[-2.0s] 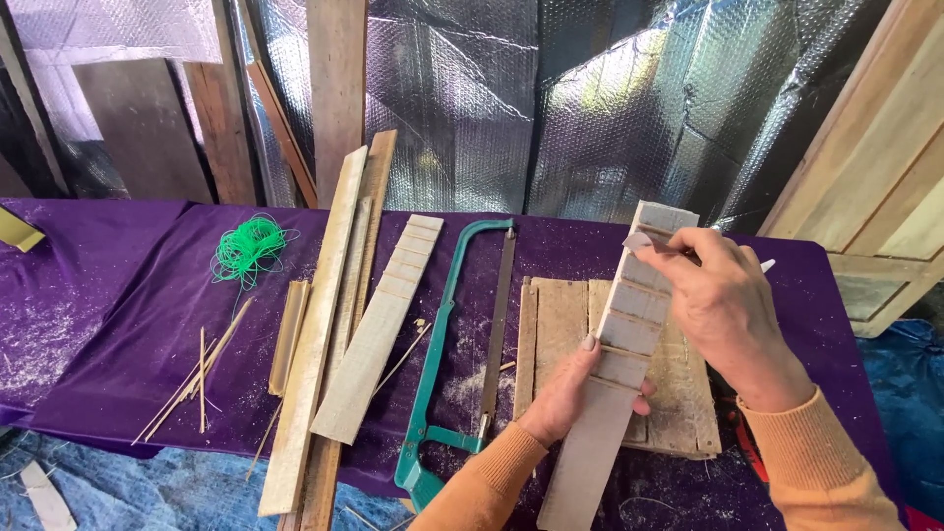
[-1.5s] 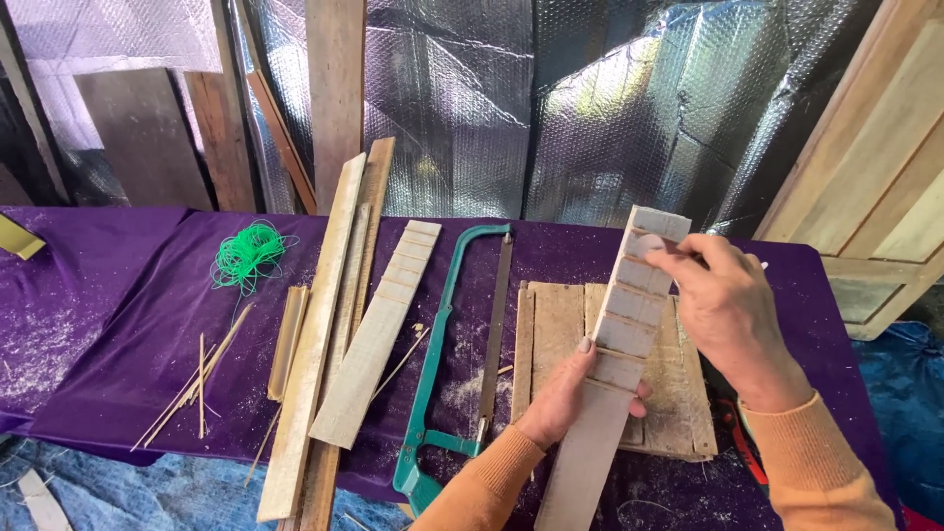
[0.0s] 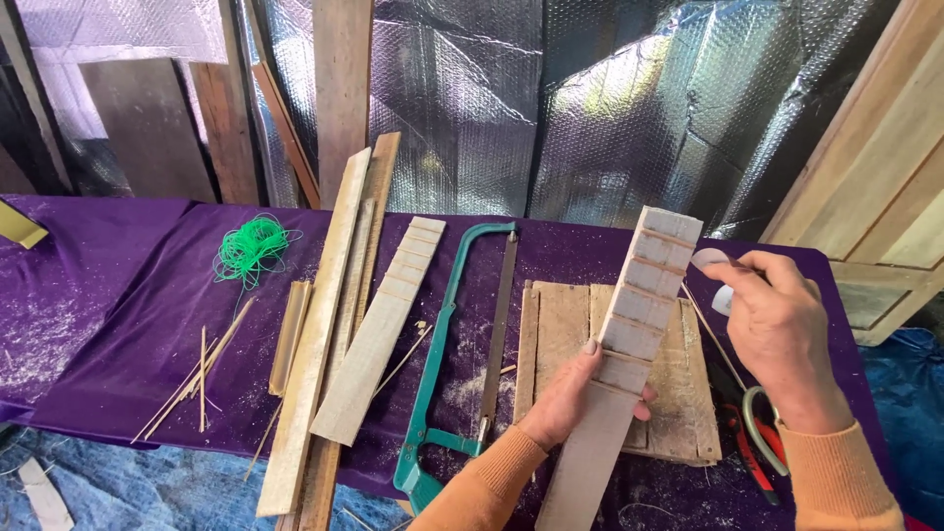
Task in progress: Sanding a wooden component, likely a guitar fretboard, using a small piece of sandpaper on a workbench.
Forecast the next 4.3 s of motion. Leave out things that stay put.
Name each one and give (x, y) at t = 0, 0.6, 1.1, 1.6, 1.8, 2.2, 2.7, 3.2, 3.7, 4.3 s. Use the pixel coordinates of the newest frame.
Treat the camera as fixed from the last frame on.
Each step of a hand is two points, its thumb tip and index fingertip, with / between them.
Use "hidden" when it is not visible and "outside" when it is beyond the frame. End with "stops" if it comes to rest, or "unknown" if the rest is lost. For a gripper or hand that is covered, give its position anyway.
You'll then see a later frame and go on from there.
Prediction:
pale wooden fretboard with raised frets: (622, 367) (621, 367) (622, 366) (624, 368) (623, 366) (623, 367) (621, 366) (622, 368) (611, 368) (616, 341)
small piece of sandpaper: (710, 260) (694, 256) (702, 264) (707, 260) (717, 238) (690, 220) (683, 217) (675, 214) (754, 326) (726, 422)
left hand: (598, 344)/(642, 353) (600, 346)/(641, 353) (597, 343)/(644, 357) (598, 346)/(643, 354) (598, 346)/(640, 352) (601, 346)/(644, 355) (599, 346)/(641, 353) (600, 347)/(645, 359) (581, 330)/(646, 343) (582, 291)/(652, 316)
right hand: (744, 281)/(711, 271) (723, 274)/(692, 264) (735, 269)/(709, 266) (736, 274)/(711, 266) (746, 259)/(708, 250) (722, 244)/(687, 231) (706, 233)/(680, 228) (698, 235)/(675, 226) (730, 345)/(725, 327) (702, 437)/(701, 422)

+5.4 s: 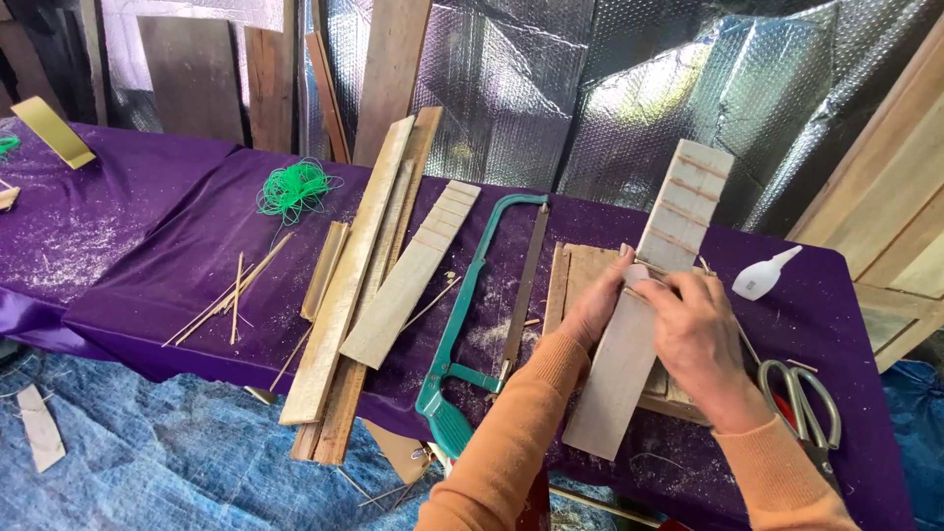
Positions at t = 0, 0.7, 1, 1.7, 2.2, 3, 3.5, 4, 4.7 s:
small piece of sandpaper: (637, 276) (695, 299) (744, 332) (715, 334) (717, 337) (669, 354) (652, 360) (676, 328) (637, 320)
left hand: (632, 246)/(668, 267) (640, 249)/(676, 284) (631, 246)/(684, 273) (634, 245)/(683, 270) (635, 244)/(687, 264) (642, 248)/(689, 278) (642, 248)/(691, 275) (640, 253)/(687, 279) (633, 257)/(678, 280)
right hand: (657, 292)/(640, 287) (716, 323)/(693, 304) (725, 348)/(723, 335) (705, 351)/(700, 336) (711, 357)/(695, 340) (669, 383)/(648, 358) (660, 387)/(639, 365) (685, 349)/(658, 328) (643, 346)/(626, 326)

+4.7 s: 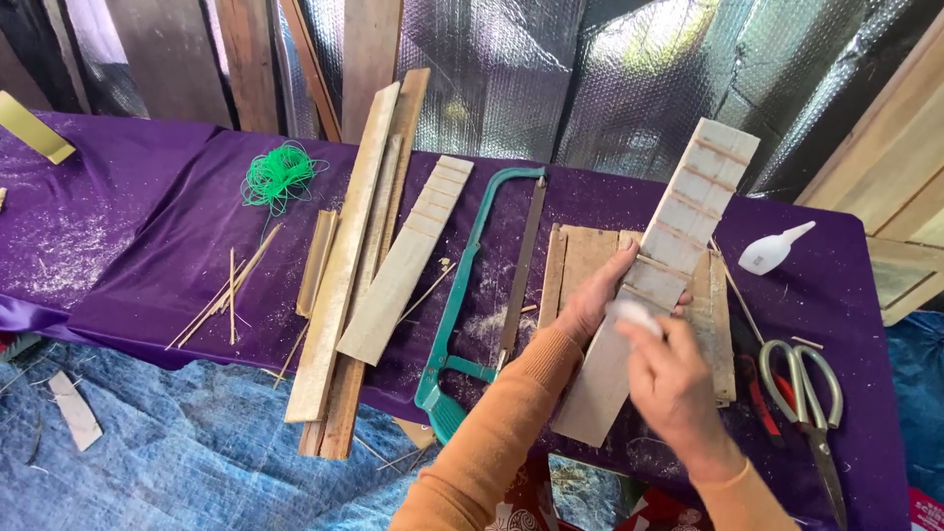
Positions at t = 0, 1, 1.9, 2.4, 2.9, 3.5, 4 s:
small piece of sandpaper: (634, 316) (639, 310) (640, 334) (687, 333) (692, 334) (672, 313) (659, 316)
right hand: (640, 342)/(623, 322) (643, 333)/(631, 315) (636, 359)/(622, 335) (679, 358)/(664, 329) (684, 357)/(670, 329) (658, 337)/(649, 310) (654, 341)/(638, 314)

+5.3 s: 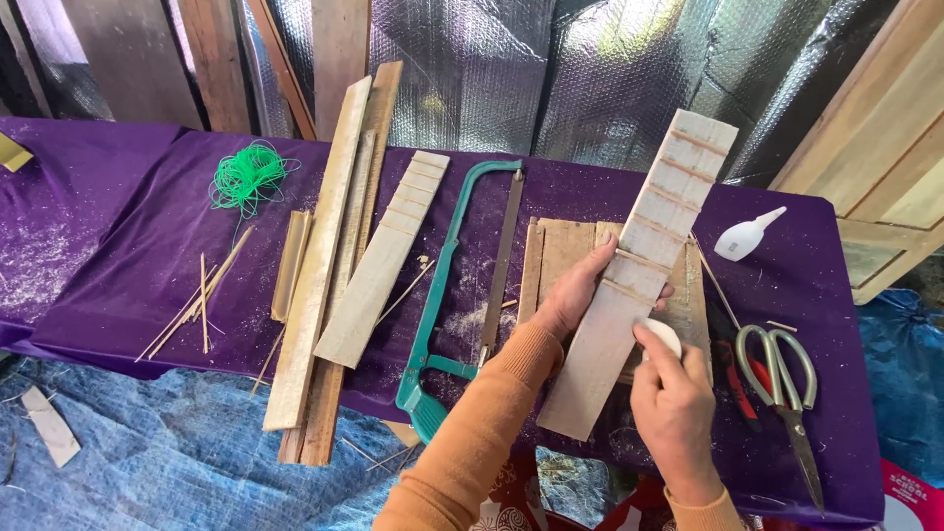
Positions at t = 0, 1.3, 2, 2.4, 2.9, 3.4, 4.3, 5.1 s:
small piece of sandpaper: (662, 335) (678, 354) (661, 360) (621, 365) (618, 369) (620, 370) (622, 339) (623, 357)
left hand: (614, 237)/(665, 264) (622, 246)/(676, 272) (628, 244)/(677, 264) (628, 244)/(678, 269) (630, 245)/(680, 268) (632, 247)/(677, 265) (620, 238)/(674, 267) (620, 239)/(671, 260)
right hand: (657, 360)/(638, 331) (661, 372)/(659, 355) (649, 374)/(643, 358) (617, 388)/(600, 369) (611, 390)/(597, 371) (614, 392)/(601, 371) (621, 363)/(602, 339) (620, 378)/(608, 355)

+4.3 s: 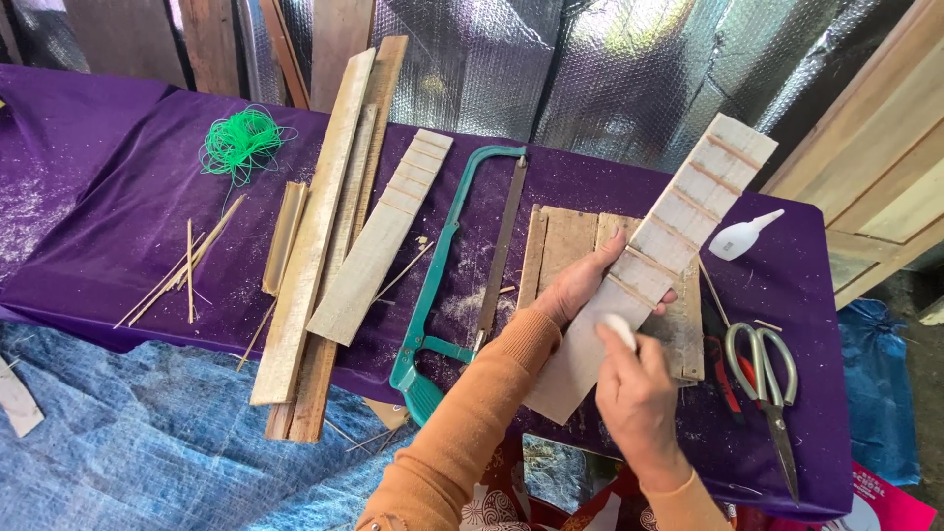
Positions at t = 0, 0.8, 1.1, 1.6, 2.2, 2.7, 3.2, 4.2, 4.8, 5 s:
small piece of sandpaper: (618, 329) (618, 346) (613, 345) (613, 352) (643, 332) (636, 336) (656, 330) (639, 308) (630, 307) (665, 328)
right hand: (615, 352)/(599, 328) (613, 367)/(604, 344) (620, 365)/(604, 349) (612, 370)/(601, 350) (645, 350)/(628, 332) (640, 355)/(621, 337) (657, 345)/(640, 328) (629, 329)/(620, 302) (632, 334)/(614, 301) (663, 349)/(646, 322)

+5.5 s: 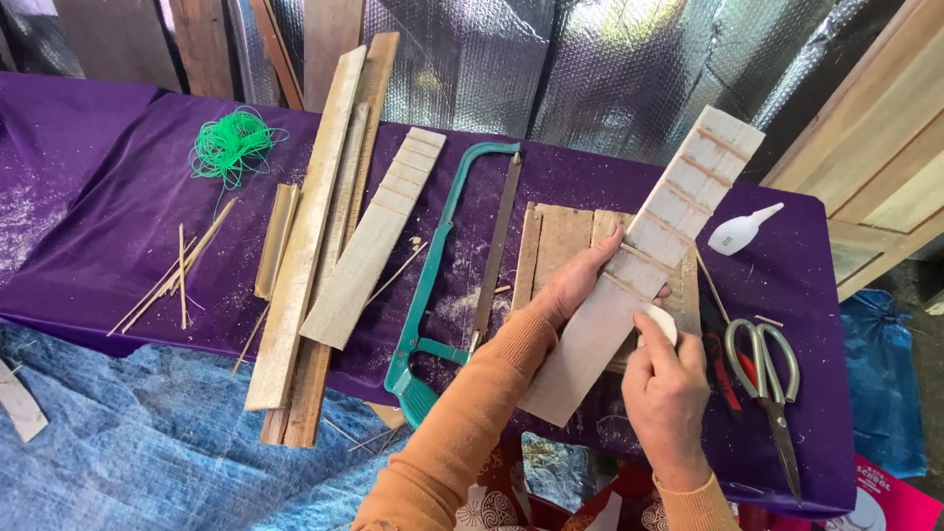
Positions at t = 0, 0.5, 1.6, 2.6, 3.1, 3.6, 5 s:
pale wooden fretboard with raised frets: (640, 265) (642, 267) (641, 272) (641, 267) (640, 265) (632, 258) (644, 317)
small piece of sandpaper: (658, 323) (661, 328) (656, 321) (665, 322) (670, 323) (596, 361) (591, 383)
right hand: (656, 345)/(637, 317) (648, 354)/(636, 324) (650, 340)/(632, 316) (663, 344)/(643, 319) (665, 347)/(648, 320) (600, 382)/(579, 358) (580, 411)/(577, 390)

